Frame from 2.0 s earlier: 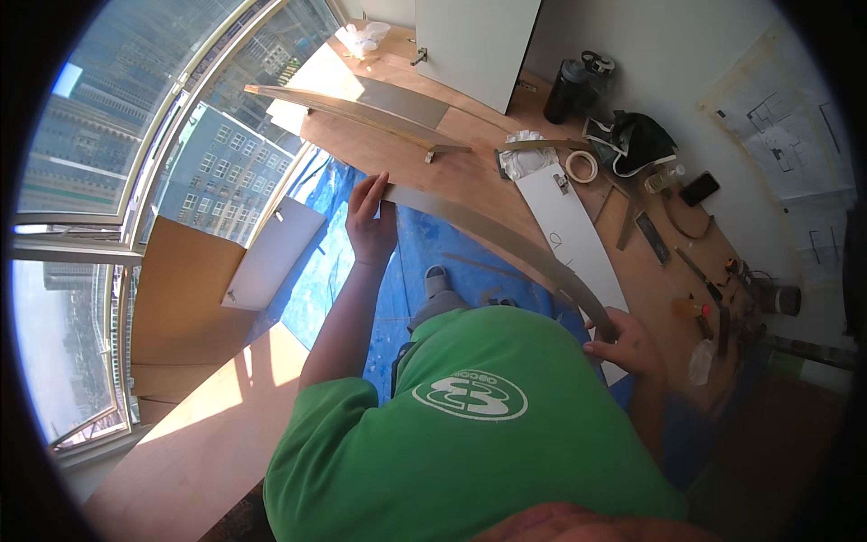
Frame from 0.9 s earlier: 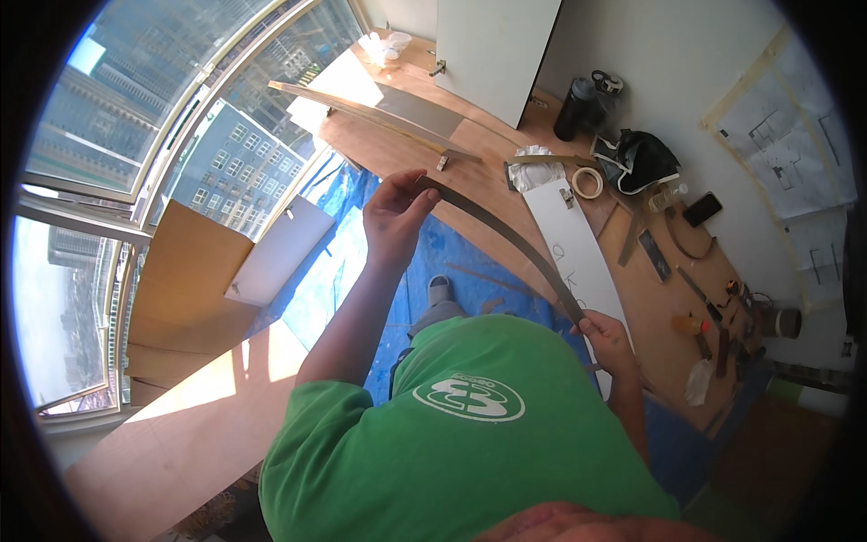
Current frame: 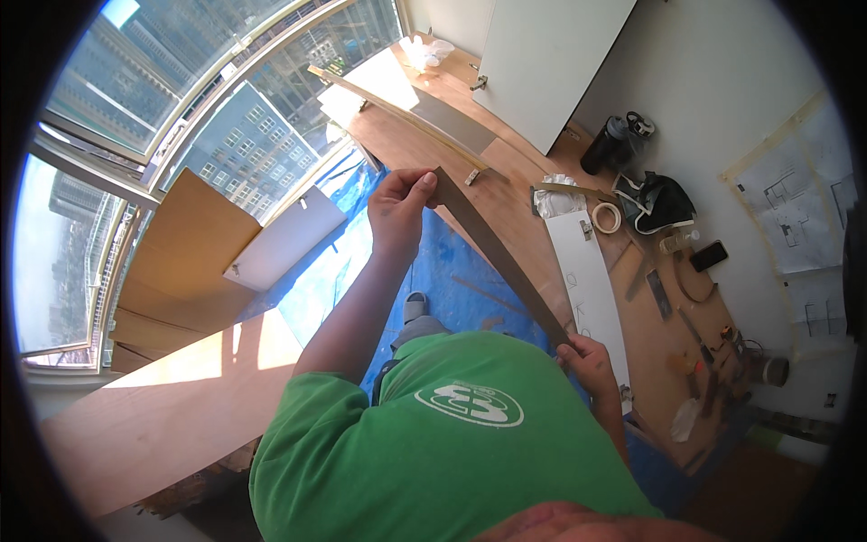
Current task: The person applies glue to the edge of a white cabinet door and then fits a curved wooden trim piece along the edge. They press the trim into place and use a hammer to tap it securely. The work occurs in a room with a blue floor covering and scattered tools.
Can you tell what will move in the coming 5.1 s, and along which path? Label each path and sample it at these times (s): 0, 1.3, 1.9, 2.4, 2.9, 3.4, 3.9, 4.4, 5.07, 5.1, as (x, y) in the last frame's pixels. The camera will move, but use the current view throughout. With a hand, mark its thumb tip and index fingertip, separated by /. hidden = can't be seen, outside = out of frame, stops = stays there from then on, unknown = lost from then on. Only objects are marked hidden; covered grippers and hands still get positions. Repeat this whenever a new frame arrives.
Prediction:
long wood-grain edge trim strip: (504, 263) (372, 183) (366, 138) (356, 101) (357, 117) (356, 158) (359, 155) (358, 157) (363, 176) (367, 179)
left hand: (429, 177)/(429, 172) (301, 143)/(310, 138) (311, 103)/(315, 102) (311, 80)/(314, 80) (320, 109)/(324, 103) (339, 110)/(337, 79) (339, 108)/(334, 79) (343, 117)/(347, 87) (361, 136)/(376, 104) (362, 136)/(377, 104)
right hand: (559, 348)/(556, 349) (448, 244)/(463, 254) (451, 218)/(469, 228) (442, 166)/(459, 183) (424, 160)/(446, 172) (355, 146)/(377, 151) (357, 151)/(383, 160) (361, 159)/(381, 163) (366, 187)/(382, 195) (369, 190)/(385, 198)

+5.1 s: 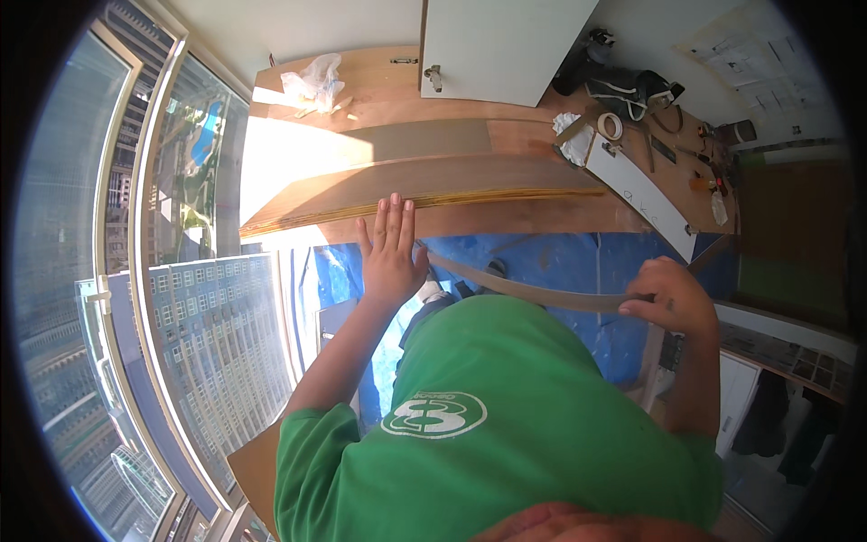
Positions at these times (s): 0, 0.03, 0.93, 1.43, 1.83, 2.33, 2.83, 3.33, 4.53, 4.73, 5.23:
long wood-grain edge trim strip: (569, 301) (572, 299) (648, 287) (651, 286) (631, 285) (625, 273) (607, 254) (526, 236) (415, 206) (419, 213) (417, 220)
left hand: (423, 246)/(413, 199) (427, 245)/(416, 198) (567, 221)/(584, 190) (569, 227)/(582, 189) (569, 249)/(563, 244) (587, 275)/(576, 261) (441, 277)/(432, 274) (300, 254)/(294, 249) (248, 217)/(249, 216) stops
right hand: (626, 315)/(636, 306) (628, 315)/(636, 306) (674, 299)/(676, 292) (677, 299)/(677, 290) (675, 298)/(679, 291) (685, 287)/(684, 275) (710, 256)/(711, 249) (695, 249)/(698, 239) (644, 240)/(663, 240) (646, 252)/(662, 249) (642, 252)/(657, 252)

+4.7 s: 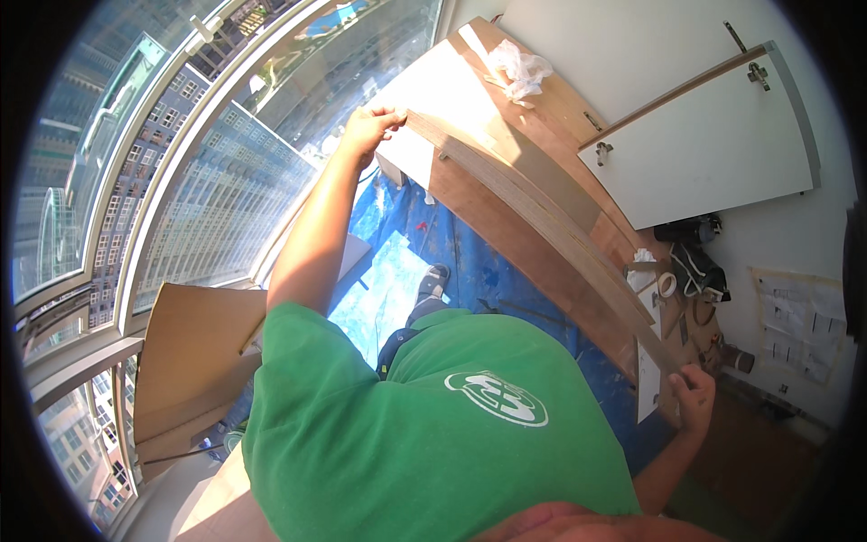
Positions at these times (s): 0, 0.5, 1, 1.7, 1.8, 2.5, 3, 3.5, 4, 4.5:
left hand: (404, 117)/(404, 118) (402, 117)/(403, 120) (406, 114)/(404, 119) (405, 113)/(404, 118) (406, 114)/(405, 117) (395, 112)/(394, 113) (394, 113)/(393, 114) (392, 113)/(392, 115) (413, 141)/(435, 113) (415, 136)/(431, 120)
right hand: (670, 379)/(676, 385) (666, 378)/(670, 385) (667, 375)/(672, 385) (668, 371)/(672, 378) (665, 371)/(670, 378) (653, 364)/(658, 368) stops

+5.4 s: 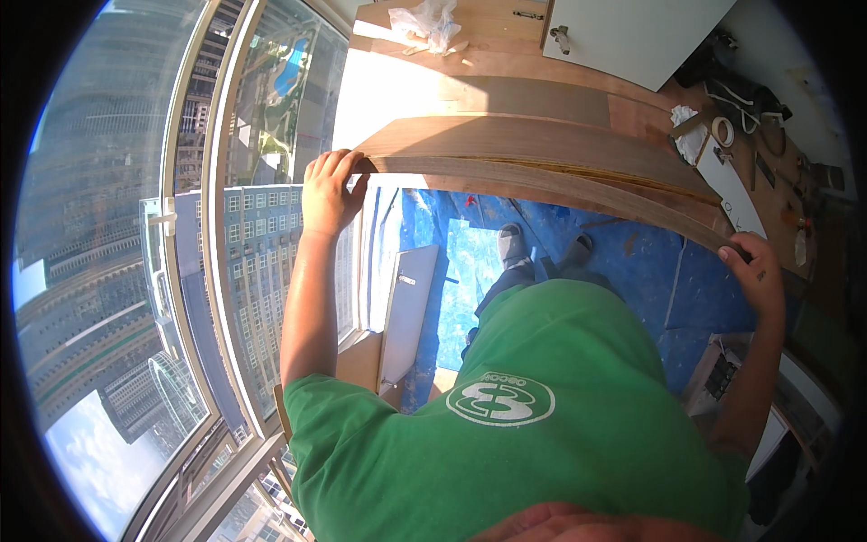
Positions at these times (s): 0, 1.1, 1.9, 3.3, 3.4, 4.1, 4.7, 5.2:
long wood-grain edge trim strip: (569, 186) (569, 186) (583, 186) (594, 180) (598, 181) (608, 181) (618, 182) (620, 183)
left hand: (362, 177)/(359, 153) (415, 170)/(416, 153) (459, 177)/(463, 152) (506, 177)/(514, 157) (506, 177)/(514, 157) (506, 177)/(513, 154) (587, 191)/(597, 167) (587, 186)/(594, 168)
right hand: (723, 252)/(737, 255) (719, 250)/(731, 253) (714, 242)/(724, 243) (702, 220)/(714, 225) (701, 219)/(712, 224) (692, 211)/(702, 215) (688, 209)/(698, 206) (687, 206)/(697, 206)

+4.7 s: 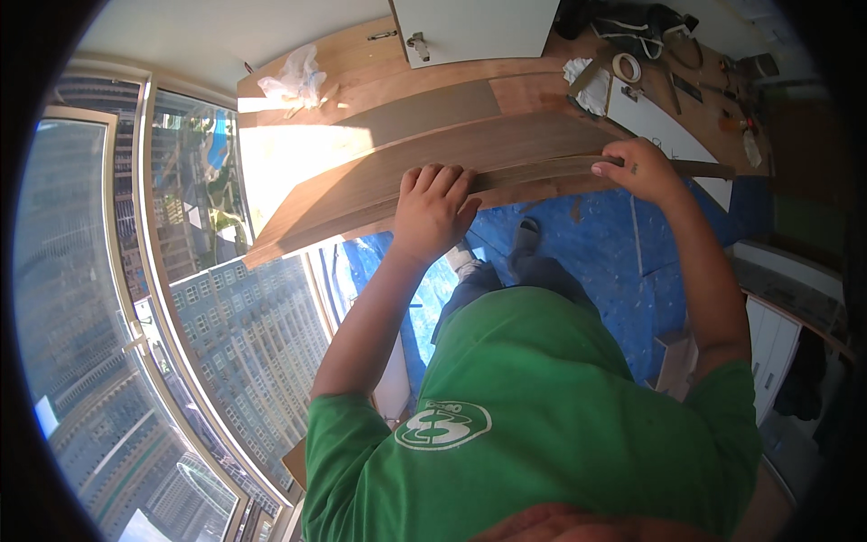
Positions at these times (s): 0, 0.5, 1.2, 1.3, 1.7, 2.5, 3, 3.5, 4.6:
long wood-grain edge trim strip: (507, 176) (508, 176) (513, 175) (519, 175) (535, 172) (541, 170) (543, 170) (542, 170) (533, 170)
left hand: (473, 200)/(473, 173) (472, 195)/(471, 175) (485, 197)/(481, 172) (506, 193)/(504, 167) (510, 185)/(508, 166) (506, 185)/(505, 167) (506, 185)/(505, 167) (505, 185)/(506, 167) (604, 167)/(599, 152)
right hand: (597, 171)/(610, 162) (594, 169)/(608, 163) (592, 171)/(611, 169) (593, 171)/(612, 168) (634, 168)/(646, 168) (641, 158)/(645, 158) (639, 157)/(643, 157) (639, 155)/(644, 155) (632, 155)/(633, 153)

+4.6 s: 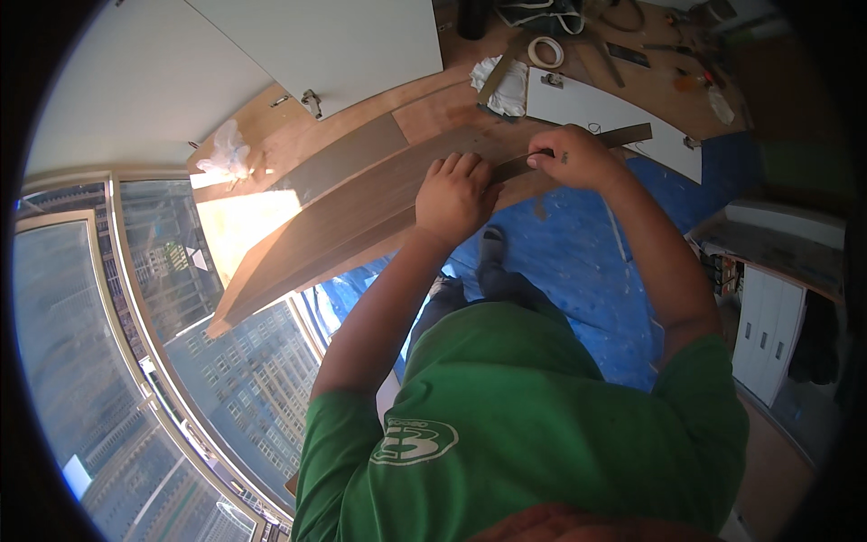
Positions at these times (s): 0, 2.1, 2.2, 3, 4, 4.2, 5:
long wood-grain edge trim strip: (417, 213) (372, 195) (370, 197) (450, 188) (451, 214) (457, 223) (413, 251)
wood-grain cabinet door panel: (366, 202) (344, 204) (343, 205) (421, 186) (424, 196) (421, 202) (405, 215)
left hand: (497, 188)/(488, 173) (289, 265)/(288, 257) (287, 263)/(286, 257) (362, 224)/(363, 214) (379, 244)/(383, 235) (386, 252)/(388, 237) (276, 298)/(256, 290)
right hand: (532, 164)/(537, 159) (461, 181)/(446, 172) (460, 179)/(445, 170) (563, 167)/(556, 151) (576, 185)/(567, 161) (574, 195)/(565, 174) (588, 195)/(572, 172)

